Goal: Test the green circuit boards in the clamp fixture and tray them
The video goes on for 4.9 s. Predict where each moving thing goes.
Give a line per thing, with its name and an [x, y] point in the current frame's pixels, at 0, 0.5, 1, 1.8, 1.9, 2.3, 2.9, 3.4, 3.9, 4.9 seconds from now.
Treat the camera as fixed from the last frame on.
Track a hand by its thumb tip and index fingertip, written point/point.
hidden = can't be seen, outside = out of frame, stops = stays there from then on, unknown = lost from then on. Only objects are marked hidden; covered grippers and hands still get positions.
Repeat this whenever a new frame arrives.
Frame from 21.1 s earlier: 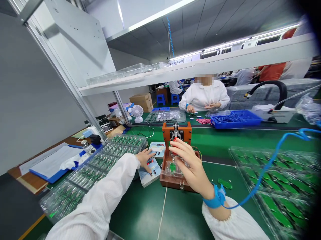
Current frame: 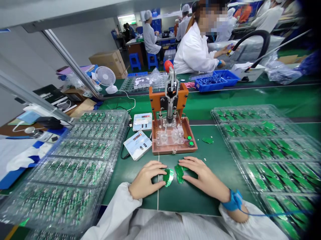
red-handled clamp lever: [169, 66] [169, 66] [169, 66] [169, 66] [169, 66] [169, 66] [170, 49] [173, 112] [174, 116] [176, 116]
green oval circuit board: hidden hidden [183, 168] [176, 140] [176, 139] [175, 138] [175, 138] [175, 138] [175, 138] hidden
left hand: [164, 182]/[167, 175] [164, 181]/[167, 177] [166, 176]/[168, 168] [164, 141]/[165, 137] [164, 142]/[165, 137] [176, 166]/[181, 160] [173, 163]/[178, 163] [173, 164]/[179, 163] [175, 165]/[181, 163] [144, 146]/[146, 127]
right hand: [184, 176]/[178, 165] [181, 176]/[176, 167] [184, 171]/[179, 163] [176, 142]/[173, 137] [176, 143]/[173, 137] [192, 115]/[190, 106] [171, 31]/[158, 41] [179, 125]/[166, 117] [177, 132]/[171, 122] [180, 131]/[171, 120]

